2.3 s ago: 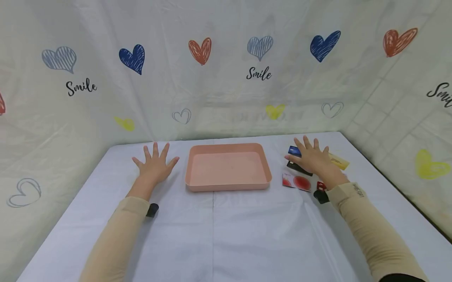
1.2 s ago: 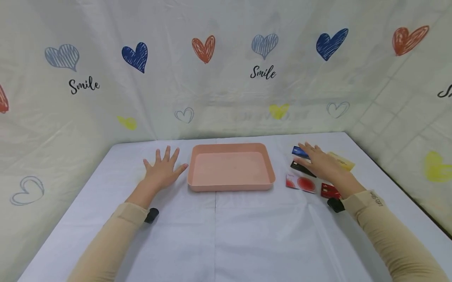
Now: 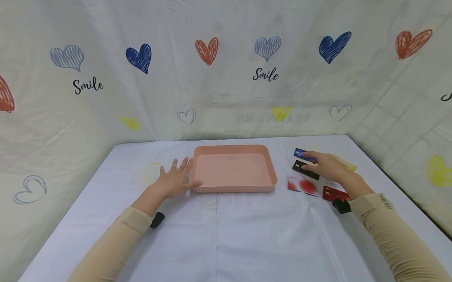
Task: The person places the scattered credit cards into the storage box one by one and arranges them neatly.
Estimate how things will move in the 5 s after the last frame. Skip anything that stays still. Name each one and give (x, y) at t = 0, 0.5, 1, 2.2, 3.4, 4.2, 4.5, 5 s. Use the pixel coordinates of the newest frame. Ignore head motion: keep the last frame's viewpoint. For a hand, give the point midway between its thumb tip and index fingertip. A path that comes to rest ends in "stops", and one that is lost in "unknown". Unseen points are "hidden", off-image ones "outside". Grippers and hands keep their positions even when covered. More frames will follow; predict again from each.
black credit card: (306, 169) (306, 169) (306, 169) (307, 168) (308, 160) (300, 150) (295, 147) (282, 144)
right hand: (308, 162) (314, 169) (317, 172) (321, 171) (324, 158) (314, 145) (309, 142) (297, 139)

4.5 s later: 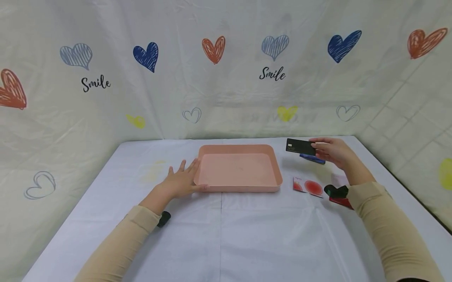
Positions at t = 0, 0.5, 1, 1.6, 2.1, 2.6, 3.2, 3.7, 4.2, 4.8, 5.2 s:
black credit card: (301, 147) (288, 144) (269, 140) (254, 142) (243, 145) (236, 146) (226, 151) (220, 153) (217, 155) stops
right hand: (316, 143) (303, 139) (285, 136) (269, 138) (258, 140) (249, 140) (239, 145) (233, 148) (229, 150) (230, 152) (229, 154)

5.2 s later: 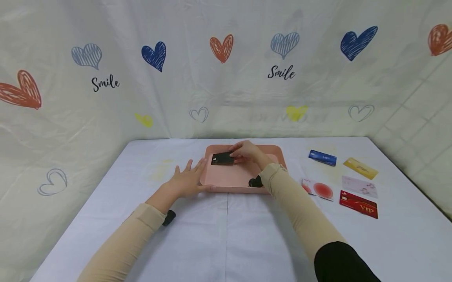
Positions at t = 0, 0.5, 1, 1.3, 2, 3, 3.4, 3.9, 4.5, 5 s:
right hand: (236, 154) (235, 158) (233, 160) (233, 159) (233, 159) (233, 158) (236, 156) (240, 151) (253, 148) (267, 151)

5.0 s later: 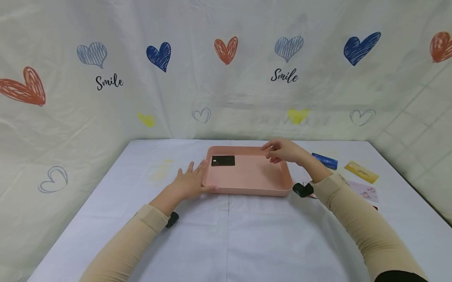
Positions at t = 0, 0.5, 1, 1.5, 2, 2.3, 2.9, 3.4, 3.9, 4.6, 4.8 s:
right hand: (270, 153) (282, 157) (298, 164) (311, 172) (322, 183) (328, 185) (330, 193) (331, 195) (332, 196) (332, 192) (332, 189)

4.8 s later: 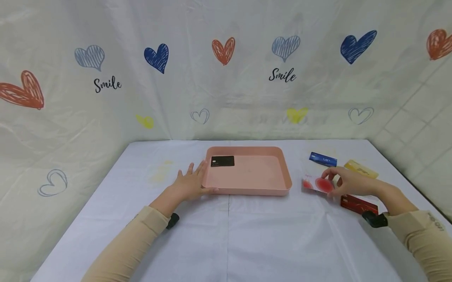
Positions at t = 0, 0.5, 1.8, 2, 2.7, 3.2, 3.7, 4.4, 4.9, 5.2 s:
white card with red circles: (318, 183) (319, 173) (285, 166) (280, 166) (265, 165) (254, 166) (246, 169) (235, 173) (229, 173) (226, 174)
right hand: (331, 187) (332, 177) (298, 170) (293, 168) (279, 167) (265, 168) (258, 172) (247, 176) (241, 176) (238, 177)

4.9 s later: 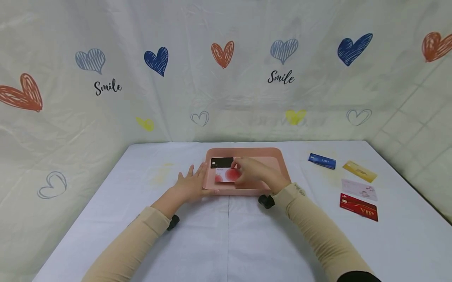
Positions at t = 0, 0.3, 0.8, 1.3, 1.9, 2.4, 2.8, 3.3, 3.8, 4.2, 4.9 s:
right hand: (240, 177) (237, 178) (234, 177) (233, 177) (233, 176) (231, 176) (231, 176) (232, 176) (232, 175) (239, 169) (259, 162)

